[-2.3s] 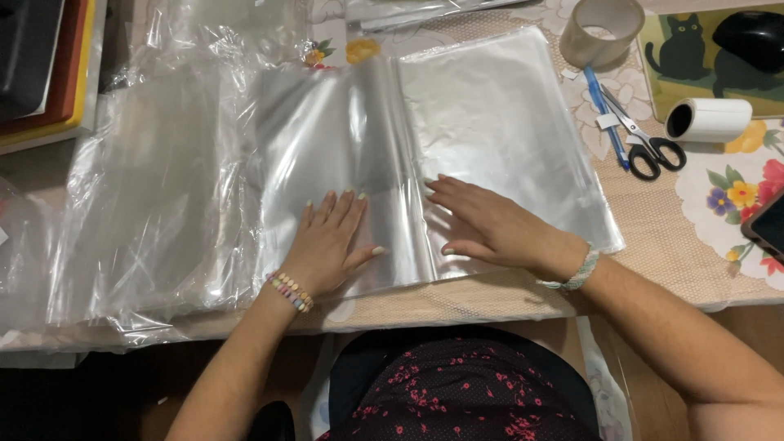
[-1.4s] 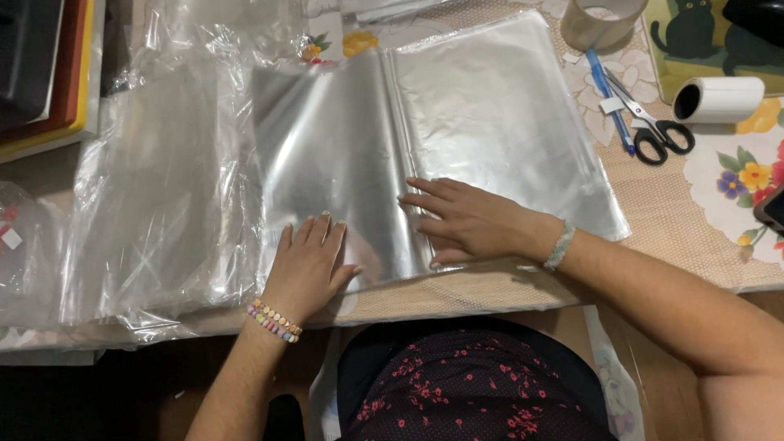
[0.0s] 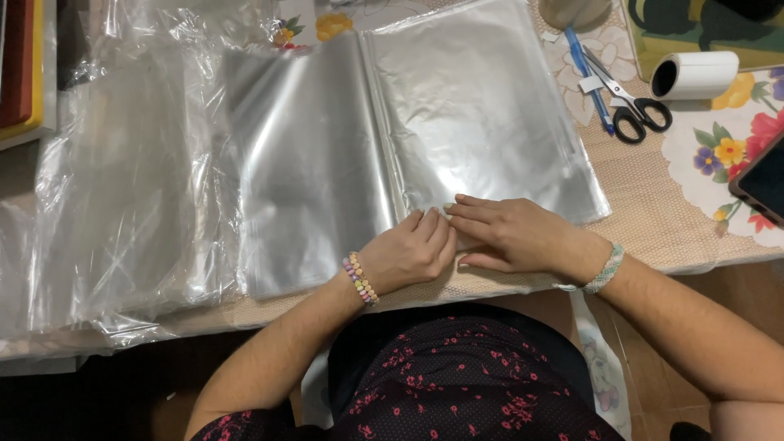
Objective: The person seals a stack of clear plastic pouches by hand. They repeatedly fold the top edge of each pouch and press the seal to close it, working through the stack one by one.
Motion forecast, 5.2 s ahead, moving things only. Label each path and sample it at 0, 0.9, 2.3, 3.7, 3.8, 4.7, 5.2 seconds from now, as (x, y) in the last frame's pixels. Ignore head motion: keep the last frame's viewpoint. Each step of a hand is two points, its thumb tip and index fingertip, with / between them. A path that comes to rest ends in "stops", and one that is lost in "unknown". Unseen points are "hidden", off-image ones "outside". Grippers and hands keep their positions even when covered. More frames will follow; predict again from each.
left hand: (446, 242)/(451, 226) (436, 244)/(439, 229) (382, 283)/(380, 306) (332, 253)/(301, 224) (316, 278)/(281, 248) (306, 212)/(305, 203) (273, 266)/(270, 285)
right hand: (458, 266)/(446, 220) (540, 232)/(528, 218) (566, 230)/(557, 217) (573, 210)/(551, 196) (576, 206)/(556, 192) (565, 223)/(544, 177) (593, 226)/(569, 221)

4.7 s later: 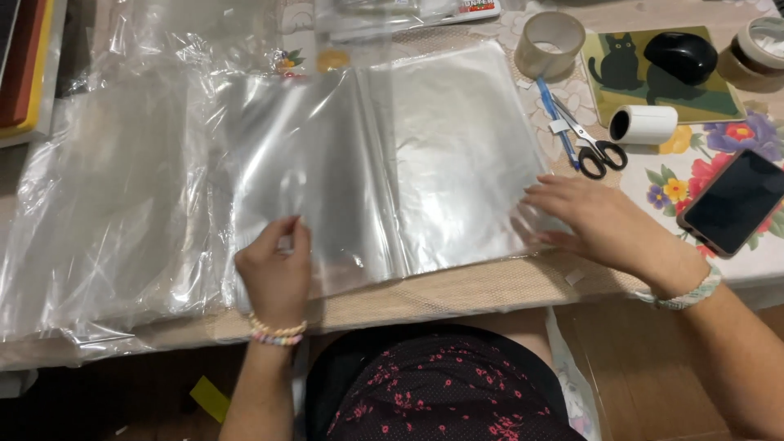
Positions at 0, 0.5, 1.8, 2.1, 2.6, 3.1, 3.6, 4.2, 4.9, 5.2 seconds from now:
left hand: (300, 223)/(300, 215) (261, 278)/(256, 297) (379, 205)/(371, 211) (260, 276)/(262, 270) (225, 287)/(213, 283) (501, 221)/(508, 222) (427, 220)/(417, 225) (268, 303)/(271, 315) (494, 220)/(514, 213) (471, 193)/(448, 200)
right hand: (540, 244)/(521, 202) (564, 249)/(543, 244) (545, 229)/(529, 220) (547, 233)/(538, 227) (544, 215)/(551, 215) (519, 206)/(525, 200) (545, 227)/(521, 184) (566, 210)/(555, 206) (536, 195)/(538, 190) (539, 220)/(528, 156)

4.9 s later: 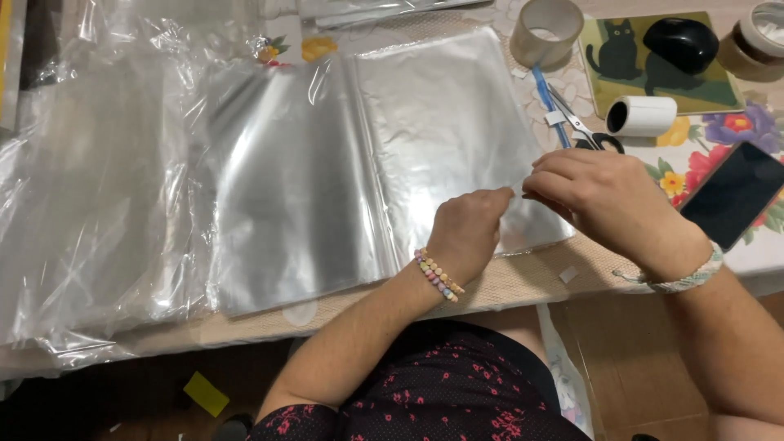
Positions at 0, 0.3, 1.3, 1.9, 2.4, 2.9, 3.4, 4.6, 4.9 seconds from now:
left hand: (486, 215)/(506, 208) (462, 188)/(438, 196) (507, 240)/(496, 205) (278, 235)/(266, 218) (332, 271)/(326, 255) (476, 204)/(483, 190) (257, 266)/(253, 275) (333, 222)/(323, 209) (227, 278)/(227, 267)
right hand: (529, 190)/(532, 185) (532, 216)/(521, 150) (509, 201)/(515, 194) (529, 248)/(515, 197) (539, 231)/(538, 227) (518, 188)/(499, 185) (538, 248)/(526, 219) (465, 195)/(463, 157) (544, 252)/(514, 211)

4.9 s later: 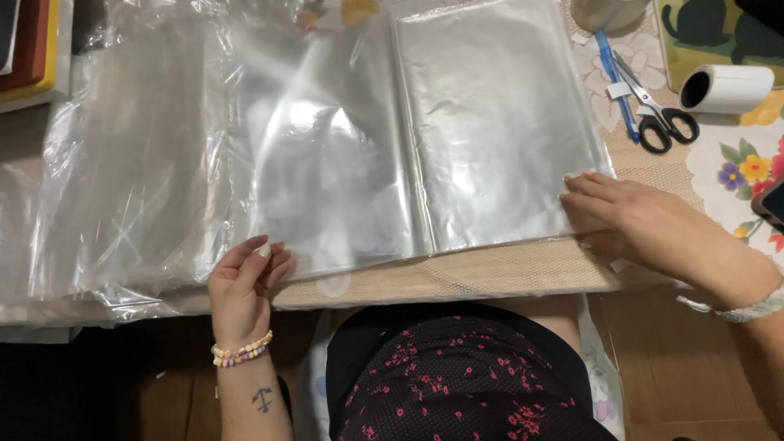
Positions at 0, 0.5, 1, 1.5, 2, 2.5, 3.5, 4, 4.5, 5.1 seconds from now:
left hand: (265, 252)/(265, 240) (277, 246)/(268, 243) (397, 194)/(382, 194) (384, 186)/(381, 193) (260, 227)/(260, 246) (397, 205)/(398, 187) (528, 232)/(527, 242) (516, 192)/(515, 192) (311, 243)/(300, 238) (280, 254)/(270, 230)
right hand: (596, 242)/(564, 196) (589, 241)/(577, 217) (388, 230)/(390, 170) (402, 194)/(399, 189) (294, 235)/(282, 227) (411, 273)/(395, 262) (593, 215)/(603, 218) (591, 198)/(633, 104) (617, 242)/(573, 212) (621, 212)/(575, 187)

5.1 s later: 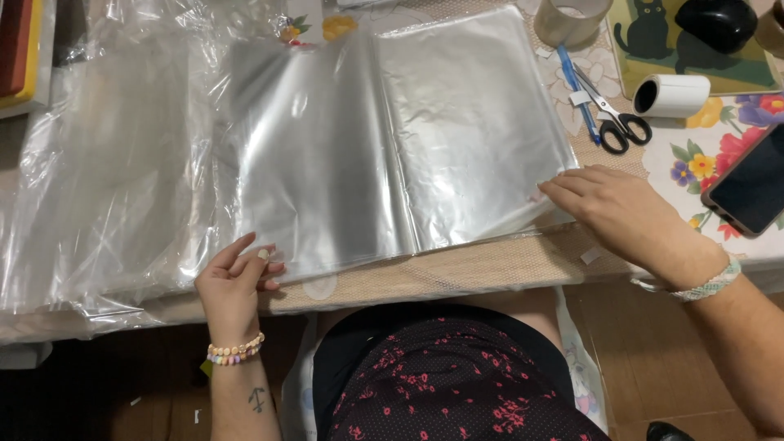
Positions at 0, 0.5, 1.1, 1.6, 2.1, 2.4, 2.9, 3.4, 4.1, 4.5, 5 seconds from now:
left hand: (265, 258)/(254, 235) (257, 270)/(259, 275) (375, 173)/(363, 144) (258, 261)/(244, 251) (378, 222)/(365, 210) (525, 204)/(520, 189) (488, 172)/(479, 184) (490, 188)/(478, 180) (301, 220)/(295, 224) (264, 249)/(262, 252) (400, 204)/(386, 201)
right hand: (586, 207)/(543, 186) (560, 200)/(571, 194) (436, 185)/(401, 163) (555, 231)/(539, 195) (552, 199)/(567, 203) (524, 193)/(528, 189) (505, 186)/(553, 126) (474, 209)/(550, 137) (530, 186)/(559, 144) (537, 181)/(544, 154) (470, 195)/(476, 198)

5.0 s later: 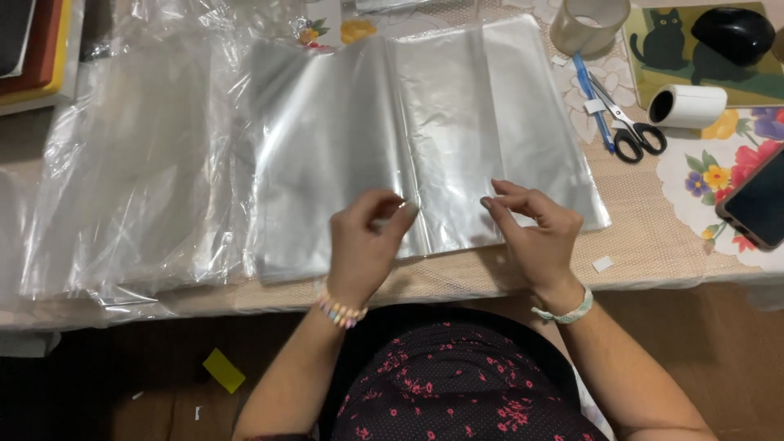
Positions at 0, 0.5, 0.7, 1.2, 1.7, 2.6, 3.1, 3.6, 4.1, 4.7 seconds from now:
left hand: (416, 205)/(402, 201) (433, 167)/(414, 144) (380, 174)/(355, 149) (251, 202)/(226, 173) (366, 142)/(390, 161) (366, 169)/(360, 153) (537, 205)/(517, 212) (498, 178)/(487, 161) (387, 180)/(388, 163) (261, 207)/(249, 195)
right hand: (485, 198)/(491, 201) (476, 204)/(490, 209) (512, 190)/(524, 198) (559, 177)/(543, 176) (393, 246)/(386, 229) (585, 232)/(558, 212) (556, 192)/(573, 194) (551, 192)/(590, 126) (506, 219)/(580, 153) (534, 195)/(575, 147)

